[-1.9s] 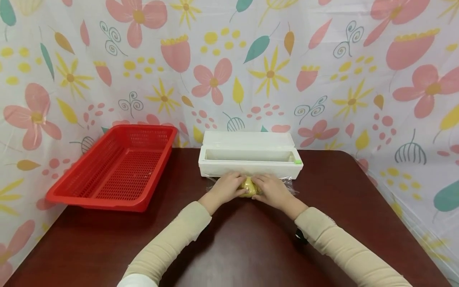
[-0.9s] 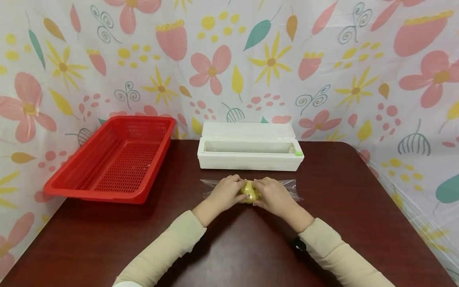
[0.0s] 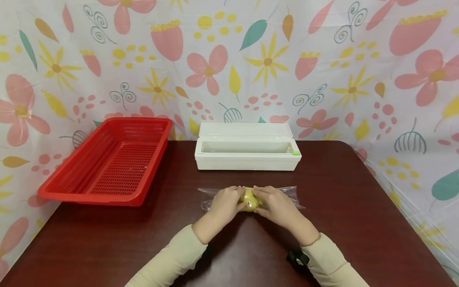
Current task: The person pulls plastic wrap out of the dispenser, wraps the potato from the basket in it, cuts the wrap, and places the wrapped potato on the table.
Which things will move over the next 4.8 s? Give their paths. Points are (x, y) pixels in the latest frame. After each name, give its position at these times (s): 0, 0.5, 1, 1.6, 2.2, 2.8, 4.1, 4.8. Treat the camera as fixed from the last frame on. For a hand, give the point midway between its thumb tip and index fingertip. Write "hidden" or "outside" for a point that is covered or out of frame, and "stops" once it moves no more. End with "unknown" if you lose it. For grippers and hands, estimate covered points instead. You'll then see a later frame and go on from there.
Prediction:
right hand: (260, 200) (278, 180) (313, 177) (297, 184) (296, 182) (290, 178) (269, 185) (260, 198)

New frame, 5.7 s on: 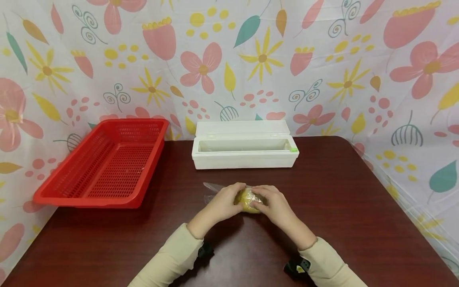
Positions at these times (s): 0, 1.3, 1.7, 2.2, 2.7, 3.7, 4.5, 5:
left hand: (252, 195) (221, 179) (229, 186) (228, 183) (227, 183) (230, 181) (237, 184) (237, 185)

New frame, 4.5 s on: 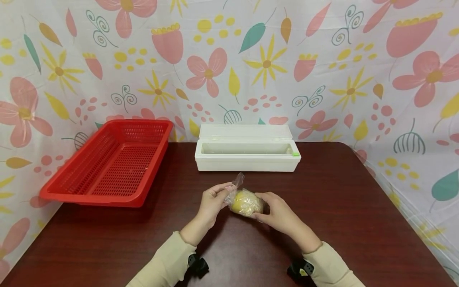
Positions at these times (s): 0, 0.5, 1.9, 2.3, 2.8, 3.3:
left hand: (239, 186) (239, 188) (254, 204) stops
right hand: (261, 205) (261, 204) (258, 206) (256, 194) (251, 202) unknown

